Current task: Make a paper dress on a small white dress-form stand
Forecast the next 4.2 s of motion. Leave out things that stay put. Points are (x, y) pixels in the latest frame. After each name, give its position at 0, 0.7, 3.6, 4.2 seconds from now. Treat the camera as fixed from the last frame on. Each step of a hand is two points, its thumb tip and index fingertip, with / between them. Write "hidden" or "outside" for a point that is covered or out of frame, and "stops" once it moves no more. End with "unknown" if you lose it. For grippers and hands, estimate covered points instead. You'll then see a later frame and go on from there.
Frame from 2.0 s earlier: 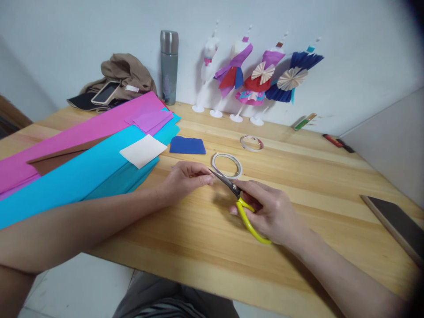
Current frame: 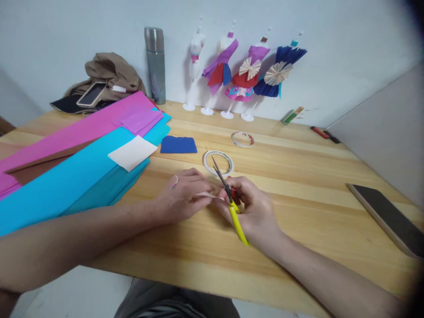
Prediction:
scissors with yellow and red handles: (232, 201) (221, 207) (236, 201) (233, 193)
small pleated cream paper piece: (209, 195) (212, 178) (213, 195) (206, 172)
left hand: (212, 195)/(216, 197) (227, 199)/(213, 209) (209, 192)/(205, 204) (197, 172)/(193, 185)
right hand: (214, 197)/(219, 194) (224, 200)/(207, 192) (212, 198)/(223, 191) (217, 204)/(221, 185)

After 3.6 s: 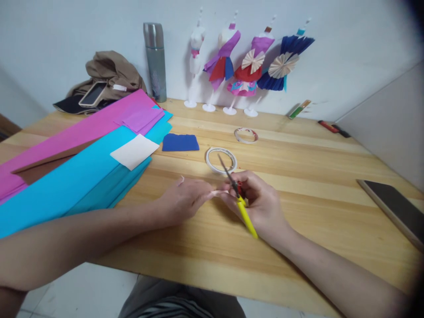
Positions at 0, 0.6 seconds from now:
scissors with yellow and red handles: (240, 199) (236, 191)
small pleated cream paper piece: (216, 193) (208, 169)
left hand: (211, 189)/(208, 201) (199, 170)/(195, 183)

